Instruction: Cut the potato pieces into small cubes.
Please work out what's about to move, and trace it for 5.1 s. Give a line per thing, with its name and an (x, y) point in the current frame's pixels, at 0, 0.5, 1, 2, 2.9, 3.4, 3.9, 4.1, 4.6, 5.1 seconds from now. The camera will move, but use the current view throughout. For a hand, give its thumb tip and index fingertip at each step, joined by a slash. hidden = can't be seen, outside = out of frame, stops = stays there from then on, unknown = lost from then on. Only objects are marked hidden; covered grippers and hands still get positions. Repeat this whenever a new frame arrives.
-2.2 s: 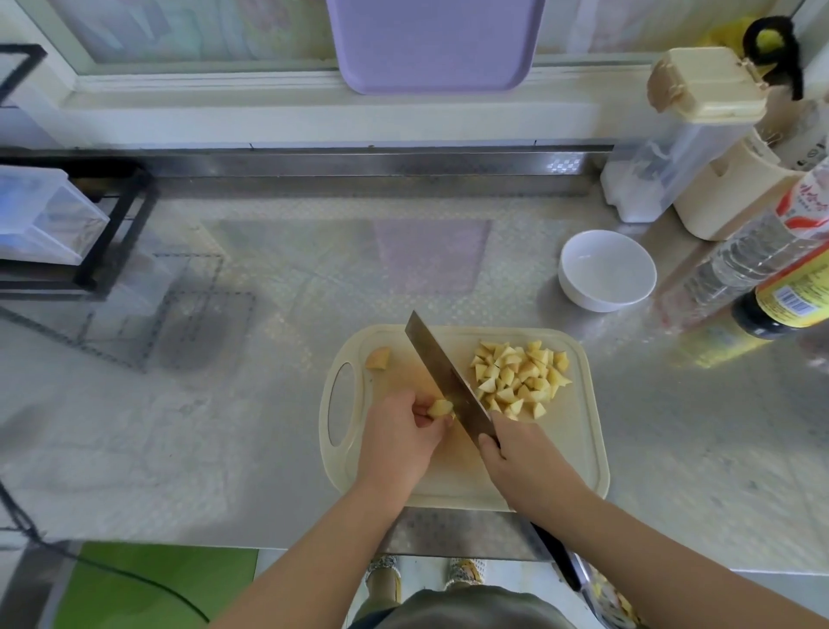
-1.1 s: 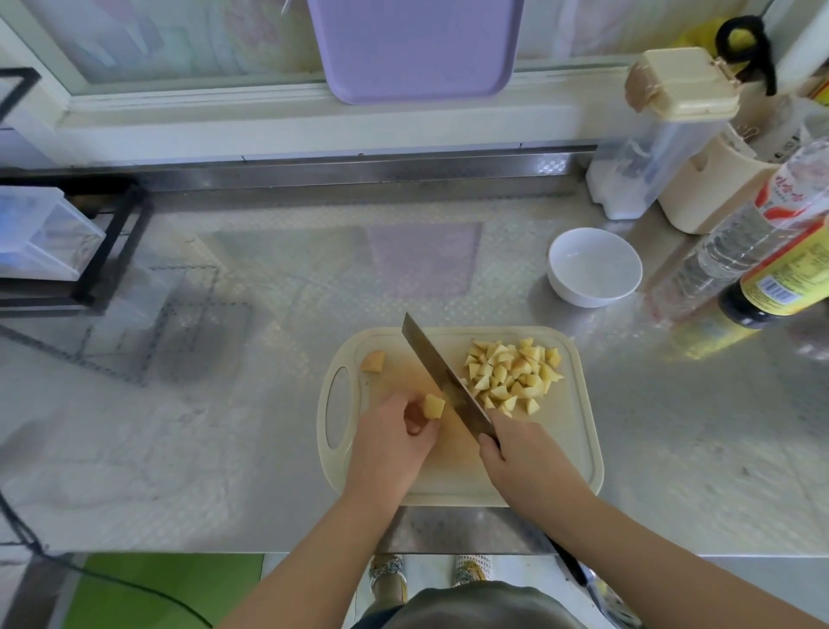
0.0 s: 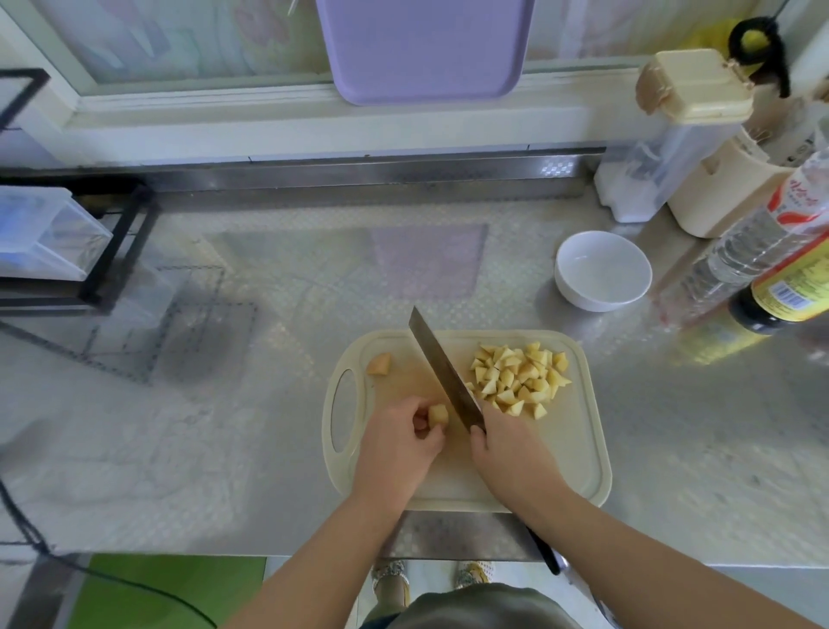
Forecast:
kitchen knife with black handle: (466, 405) (482, 411) (472, 411) (479, 411) (467, 425) (456, 406) (467, 423) (466, 425) (457, 422) (474, 421)
left hand: (443, 423)/(444, 408) (438, 404)/(446, 391) (437, 400)/(435, 391) (435, 425)/(432, 408) (440, 427)/(438, 424) (434, 432)/(434, 428) (440, 427)/(434, 421) (442, 427)/(438, 423) (439, 425)/(436, 426) (437, 426)/(438, 418)
right hand: (475, 423)/(471, 427) (494, 435)/(496, 452) (485, 435)/(484, 446) (491, 433)/(491, 445) (478, 444)/(478, 455) (467, 428)/(468, 438) (482, 446)/(483, 452) (480, 446)/(480, 451) (471, 444)/(472, 452) (489, 444)/(492, 455)

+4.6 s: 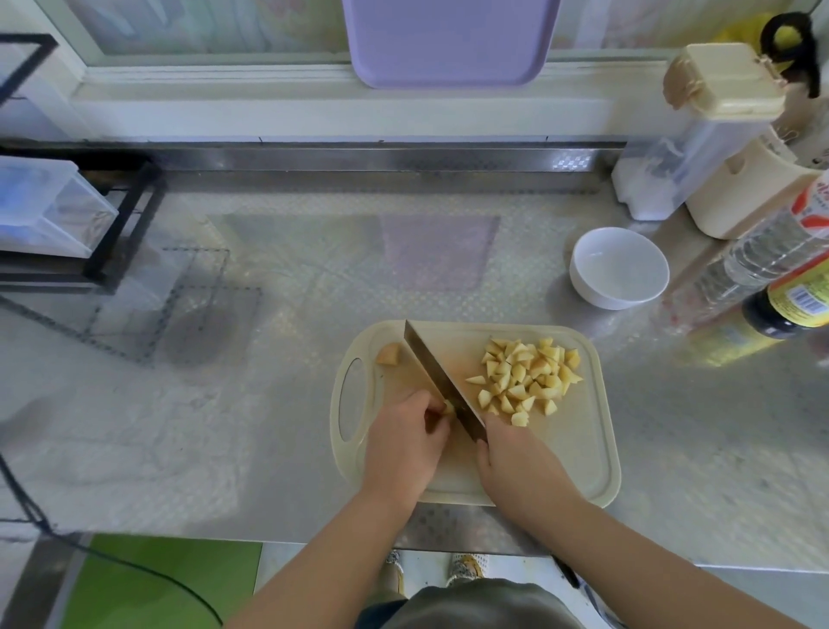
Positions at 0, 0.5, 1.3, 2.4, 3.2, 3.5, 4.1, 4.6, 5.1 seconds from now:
kitchen knife with black handle: (466, 415) (484, 415) (472, 412) (484, 413) (471, 412) (469, 411) (500, 380) (535, 386) (553, 416)
left hand: (447, 417)/(444, 419) (446, 418)/(447, 410) (454, 413)/(456, 408) (450, 400)/(447, 394) (442, 395)/(443, 396) (443, 395)/(441, 401) (456, 398)/(457, 394) (415, 333)/(423, 324) (531, 383)/(528, 372)
right hand: (479, 438)/(481, 446) (498, 438)/(501, 450) (483, 432)/(488, 444) (496, 431)/(496, 444) (481, 431)/(481, 444) (478, 432)/(479, 444) (507, 404)/(506, 416) (559, 415)/(557, 392) (578, 418)/(566, 407)

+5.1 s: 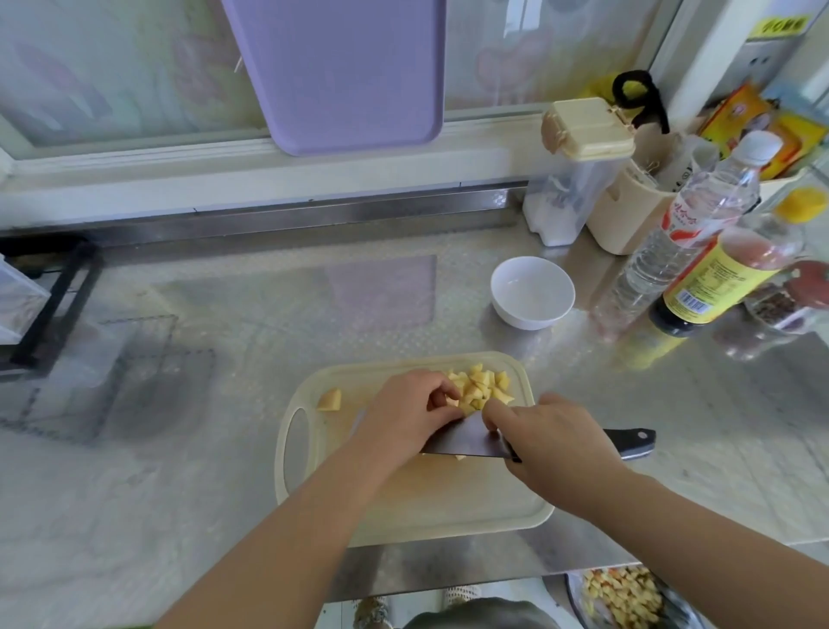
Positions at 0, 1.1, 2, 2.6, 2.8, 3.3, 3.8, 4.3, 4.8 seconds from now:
kitchen knife with black handle: (484, 438) (402, 431) (420, 437) (432, 407) (447, 399) (414, 443) (411, 437) (421, 425) (416, 441)
potato wedge: (329, 401) (330, 400) (368, 433) (383, 438) (382, 436) (380, 436) (378, 436) (369, 444) (373, 454)
left hand: (462, 410)/(459, 399) (343, 413)/(337, 384) (374, 437)/(366, 414) (387, 438)/(375, 424) (385, 439)/(375, 423) (386, 438)/(375, 430) (386, 437)/(376, 425) (378, 454)/(372, 427) (375, 451)/(367, 443)
right hand: (507, 437)/(496, 428) (411, 451)/(413, 463) (430, 456)/(429, 460) (447, 435)/(453, 458) (461, 423)/(462, 444) (437, 462)/(427, 457) (437, 458)/(434, 459) (435, 443)/(438, 458) (431, 463)/(438, 478)

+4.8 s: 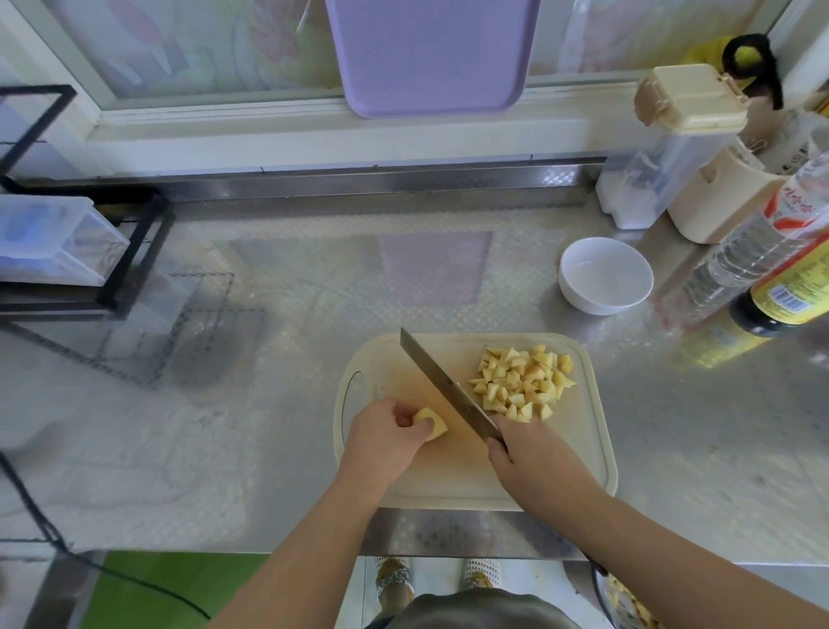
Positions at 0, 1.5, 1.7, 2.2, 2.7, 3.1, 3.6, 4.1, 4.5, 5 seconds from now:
kitchen knife with black handle: (473, 415) (479, 414) (469, 418) (455, 421) (464, 406) (473, 419) (461, 423) (447, 418) (470, 398) (466, 426)
potato wedge: (430, 423) (432, 418) (433, 417) (433, 419) (431, 421) (435, 423) (437, 425) (435, 429) (422, 416) (410, 417)
left hand: (430, 420)/(420, 412) (438, 424)/(426, 403) (439, 423)/(426, 410) (436, 423)/(424, 413) (436, 422)/(430, 406) (438, 434)/(431, 416) (438, 434)/(434, 427) (439, 436)/(430, 432) (428, 427)/(425, 413) (420, 428)/(411, 395)
right hand: (488, 438)/(493, 453) (497, 434)/(498, 442) (488, 441)/(488, 448) (475, 443)/(474, 447) (482, 427)/(483, 438) (492, 441)/(495, 453) (482, 445)/(487, 458) (470, 438)/(465, 435) (490, 416)/(478, 400) (479, 443)/(478, 453)

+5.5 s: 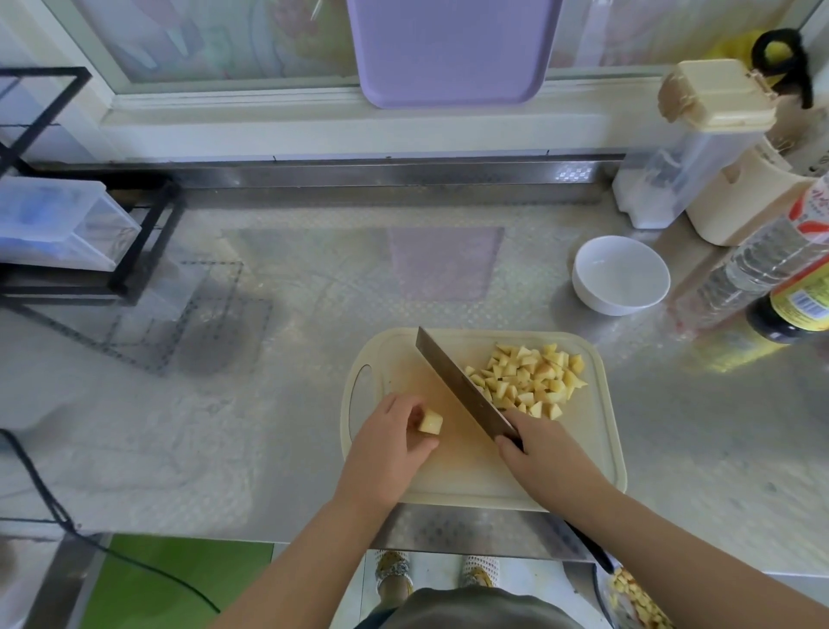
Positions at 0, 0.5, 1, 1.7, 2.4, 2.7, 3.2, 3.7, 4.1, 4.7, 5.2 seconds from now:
kitchen knife with black handle: (487, 415) (490, 410) (488, 411) (470, 421) (464, 426) (452, 422) (489, 410) (486, 425) (486, 432) (482, 438) (470, 430)
potato wedge: (430, 423) (427, 405) (426, 415) (441, 423) (439, 423) (437, 425) (440, 429) (452, 444) (456, 437) stops
left hand: (439, 436)/(429, 404) (420, 405)/(419, 395) (418, 415)/(419, 387) (441, 427)/(432, 426) (442, 424)/(434, 427) (442, 427)/(433, 430) (442, 423)/(439, 410) (454, 459)/(456, 447) (455, 455)/(455, 447) (457, 453)/(455, 449) (455, 448)/(453, 444)
right hand: (499, 435)/(499, 446) (503, 431)/(502, 443) (500, 432)/(503, 446) (486, 447)/(486, 458) (479, 447)/(481, 459) (467, 443)/(466, 449) (505, 432)/(509, 449) (502, 445)/(501, 460) (502, 456)/(505, 471) (493, 459)/(491, 465) (481, 450)/(471, 425)

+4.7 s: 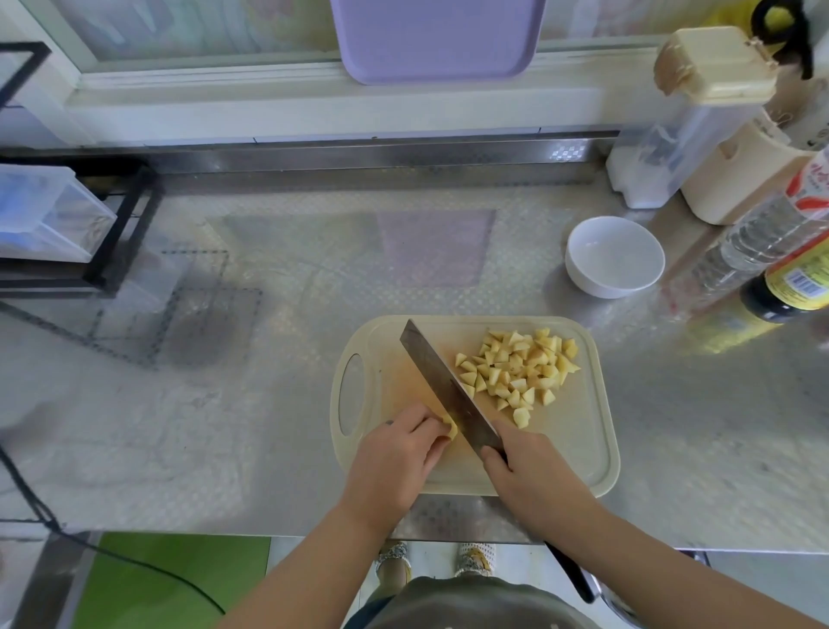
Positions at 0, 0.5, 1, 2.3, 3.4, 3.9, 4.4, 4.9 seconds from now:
kitchen knife with black handle: (474, 425) (463, 418) (483, 407) (482, 405) (467, 422) (453, 413) (479, 401) (475, 408)
potato wedge: (449, 427) (446, 421) (432, 413) (438, 427) (442, 422) (440, 422) (426, 411) (435, 423)
left hand: (449, 442)/(447, 437) (448, 437)/(445, 432) (425, 416)/(428, 396) (434, 440)/(444, 431) (442, 434)/(436, 425) (441, 431)/(437, 421) (416, 404)/(425, 390) (433, 438)/(437, 426)
right hand: (485, 447)/(484, 452) (474, 438)/(463, 413) (496, 428)/(494, 438) (498, 425)/(498, 436) (481, 445)/(483, 450) (466, 428)/(471, 434) (493, 420)/(496, 430) (486, 428)/(487, 439)

